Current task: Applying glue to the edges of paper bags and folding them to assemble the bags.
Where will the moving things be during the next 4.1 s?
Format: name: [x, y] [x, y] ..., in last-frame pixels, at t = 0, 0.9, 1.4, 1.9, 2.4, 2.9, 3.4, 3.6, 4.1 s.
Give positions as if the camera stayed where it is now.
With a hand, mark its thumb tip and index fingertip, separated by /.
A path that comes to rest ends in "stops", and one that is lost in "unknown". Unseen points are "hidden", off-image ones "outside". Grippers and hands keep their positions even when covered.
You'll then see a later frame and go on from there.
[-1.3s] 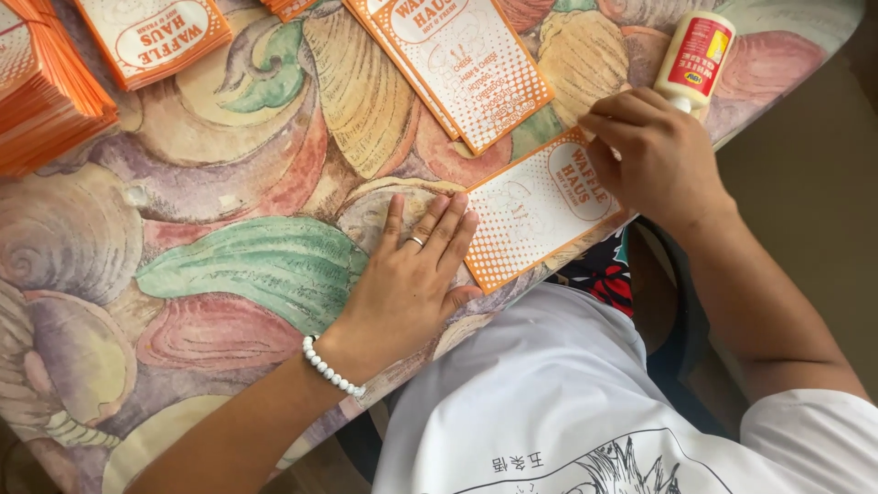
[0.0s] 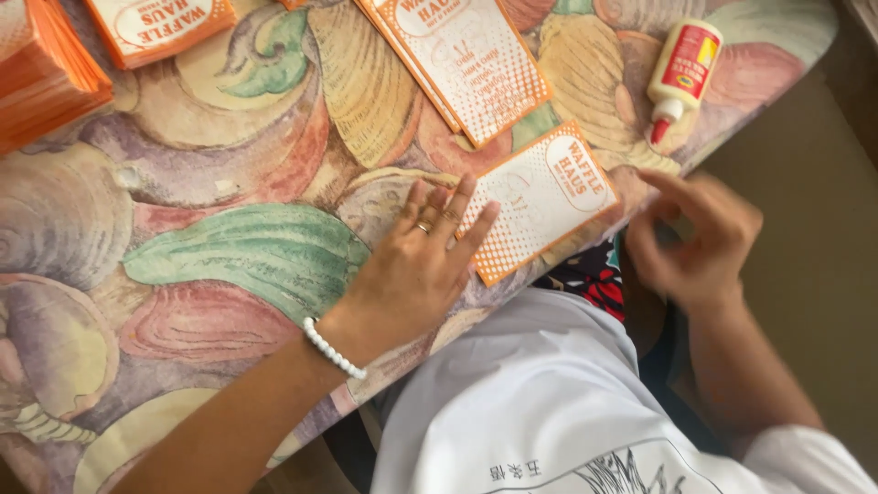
folded orange and white Waffle Haus paper bag: [536, 202] [644, 29] outside hidden hidden hidden hidden hidden hidden
unglued Waffle Haus paper bag sheet: [469, 59] [469, 59] [444, 29] [501, 43] [478, 99] [491, 112] [496, 115] [494, 124] [481, 135]
white glue bottle with red label and nozzle: [685, 73] [685, 73] [685, 73] [685, 73] [685, 73] [685, 73] [736, 58] [676, 113] [600, 205]
left hand: [474, 267]/[498, 210] [458, 242]/[474, 203] [479, 203]/[460, 136] [471, 199]/[458, 130] [444, 250]/[459, 210] [450, 247]/[459, 204] [457, 257]/[469, 222] [463, 259]/[469, 221] [470, 274]/[485, 234]

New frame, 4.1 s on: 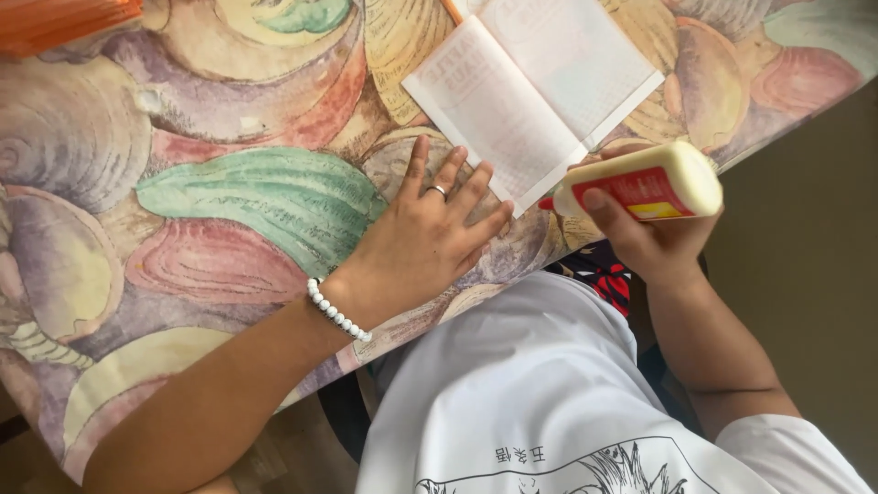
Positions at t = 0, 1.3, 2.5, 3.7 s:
white glue bottle with red label and nozzle: [639, 185] [656, 146] [649, 162] [639, 163]
right hand: [587, 186]/[608, 162] [620, 138]/[637, 131] [634, 145]/[653, 137] [621, 151]/[637, 144]

